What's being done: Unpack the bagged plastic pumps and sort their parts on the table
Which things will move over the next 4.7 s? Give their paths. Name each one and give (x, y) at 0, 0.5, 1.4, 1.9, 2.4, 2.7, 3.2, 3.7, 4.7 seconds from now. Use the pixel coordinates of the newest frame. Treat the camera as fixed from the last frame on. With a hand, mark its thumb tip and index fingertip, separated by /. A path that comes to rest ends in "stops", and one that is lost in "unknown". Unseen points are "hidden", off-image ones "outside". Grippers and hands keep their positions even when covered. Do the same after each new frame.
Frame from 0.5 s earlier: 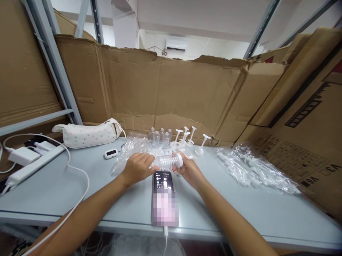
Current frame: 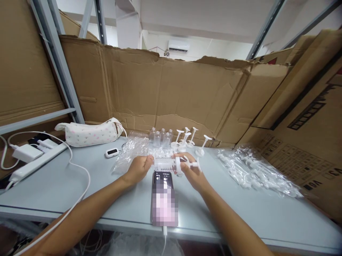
clear pump barrel: (165, 164) (169, 158) (169, 159) (169, 158) (170, 161) (171, 162) (172, 157) (175, 157) (169, 157)
white plunger with collar: (181, 164) (185, 157) (184, 157) (185, 156) (185, 158) (186, 159) (187, 157) (190, 155) (185, 157)
left hand: (152, 156)/(146, 167) (158, 162)/(157, 157) (154, 156)/(152, 168) (158, 162)/(156, 158) (157, 157)/(151, 172) (157, 157)/(156, 171) (158, 162)/(158, 158) (155, 162)/(157, 160) (163, 170)/(162, 152)
right hand: (181, 162)/(174, 157) (187, 154)/(180, 150) (187, 154)/(179, 149) (187, 153)/(180, 149) (186, 155)/(180, 151) (188, 154)/(181, 152) (189, 152)/(182, 149) (192, 150)/(185, 148) (191, 151)/(179, 149)

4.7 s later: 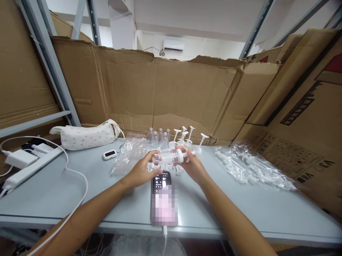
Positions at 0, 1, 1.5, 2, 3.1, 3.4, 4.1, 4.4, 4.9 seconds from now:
clear pump barrel: (167, 157) (160, 155) (155, 133) (156, 135) (151, 136) stops
white plunger with collar: (183, 156) (175, 155) (213, 144) (205, 146) (199, 150) (199, 149) (197, 151) (196, 152) (192, 148)
left hand: (162, 170)/(160, 153) (153, 151)/(155, 150) (156, 135)/(153, 128) (161, 138)/(159, 134) (153, 137)/(151, 133) (154, 137)/(151, 133) (150, 138)/(150, 137) (153, 152)/(154, 152) (155, 166)/(156, 166)
right hand: (188, 150)/(176, 148) (181, 155)/(172, 147) (217, 137)/(210, 136) (200, 145)/(198, 149) (196, 148)/(198, 150) (195, 150)/(196, 151) (193, 152)/(192, 151) (194, 155)/(196, 155) (191, 153)/(191, 154)

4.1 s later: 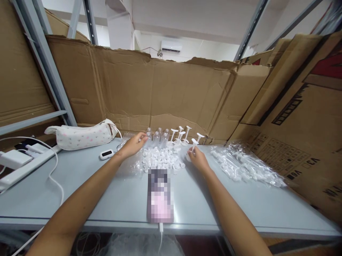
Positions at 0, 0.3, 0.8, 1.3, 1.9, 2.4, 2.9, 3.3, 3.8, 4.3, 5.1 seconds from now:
white plunger with collar: (192, 149) (190, 150) (186, 146) (186, 141) (189, 139) stops
clear plastic bag: hidden hidden hidden hidden (227, 155) (227, 156) (236, 132) (177, 141) (162, 152) (163, 154) (164, 151)
complete clear and white pump: hidden hidden hidden hidden hidden hidden (233, 140) (176, 140) (162, 152) (163, 154) (164, 151)
left hand: (147, 138)/(147, 137) (150, 152)/(151, 151) (152, 165)/(153, 165) (154, 167)/(154, 167) (152, 168)/(155, 167) (151, 167)/(154, 166) (151, 164)/(154, 163) (155, 167)/(161, 166) (145, 156)/(149, 151) (147, 151)/(156, 153) (145, 149)/(152, 146)
right hand: (190, 152)/(189, 151) (190, 154)/(193, 154) (187, 153)/(187, 154) (184, 155)/(182, 150) (219, 157)/(228, 158) (223, 157)/(228, 159) (245, 142)/(243, 141) (195, 146)/(191, 146) (178, 155)/(175, 157) (176, 158)/(170, 159) (175, 156)/(173, 146)

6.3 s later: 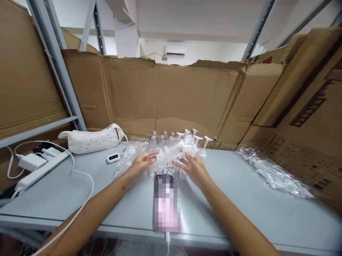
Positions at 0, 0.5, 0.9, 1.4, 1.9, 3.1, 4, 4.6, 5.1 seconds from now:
clear plastic bag: (174, 151) (181, 147) (182, 146) (192, 141) (205, 139) (233, 141) (201, 142) (180, 152) (177, 156)
left hand: (157, 160)/(159, 153) (156, 164)/(158, 153) (156, 163)/(159, 152) (151, 159)/(153, 153) (151, 160)/(152, 154) (156, 163)/(159, 157) (157, 160)/(161, 153) (154, 154)/(159, 147) (161, 167)/(169, 167)
right hand: (186, 152)/(196, 147) (190, 151)/(193, 143) (189, 153)/(193, 143) (201, 145)/(203, 138) (209, 143)/(210, 137) (244, 145)/(245, 141) (220, 145)/(217, 140) (196, 150)/(193, 146) (195, 148)/(192, 144)

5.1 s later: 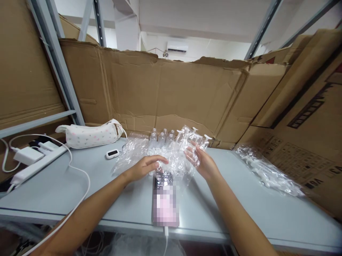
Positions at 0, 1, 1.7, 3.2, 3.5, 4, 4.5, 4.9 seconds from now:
clear plastic bag: (177, 154) (166, 164) (169, 174) (168, 161) (167, 155) (167, 146) stops
left hand: (161, 164)/(169, 163) (162, 161)/(157, 138) (163, 165)/(159, 139) (157, 157)/(158, 141) (159, 162)/(165, 154) (161, 164)/(167, 160) (162, 164)/(165, 155) (160, 162)/(163, 150)
right hand: (195, 146)/(192, 142) (177, 169)/(175, 145) (179, 162)/(177, 145) (178, 163)/(172, 149) (179, 162)/(173, 149) (179, 161)/(173, 149) (176, 165)/(172, 149) (175, 166)/(171, 149)

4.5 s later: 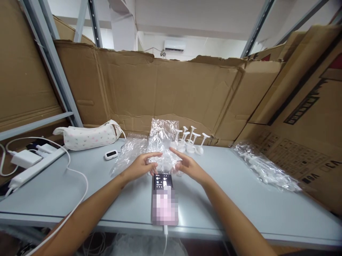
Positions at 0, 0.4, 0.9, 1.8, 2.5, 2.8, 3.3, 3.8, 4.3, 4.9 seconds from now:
clear plastic bag: (163, 146) (164, 146) (162, 146) (131, 154) (133, 155) (133, 155) (133, 156) (133, 151) stops
complete clear and white pump: (171, 154) (171, 154) (171, 154) (171, 154) (171, 154) (171, 154) (172, 154) (180, 140) (196, 156) (203, 145)
left hand: (161, 164)/(164, 155) (158, 162)/(162, 150) (151, 153)/(153, 142) (123, 152)/(125, 141) (143, 156)/(141, 148) (143, 158)/(141, 150) (143, 156)/(142, 149) (147, 157)/(147, 157) (151, 171)/(153, 167) (154, 185)/(154, 181)
right hand: (174, 164)/(170, 148) (173, 165)/(170, 148) (175, 165)/(170, 149) (176, 161)/(170, 155) (176, 157)/(169, 149) (175, 158)/(169, 152) (176, 158)/(168, 152) (182, 149)/(185, 138) (196, 156)/(187, 151) (204, 147)/(198, 145)

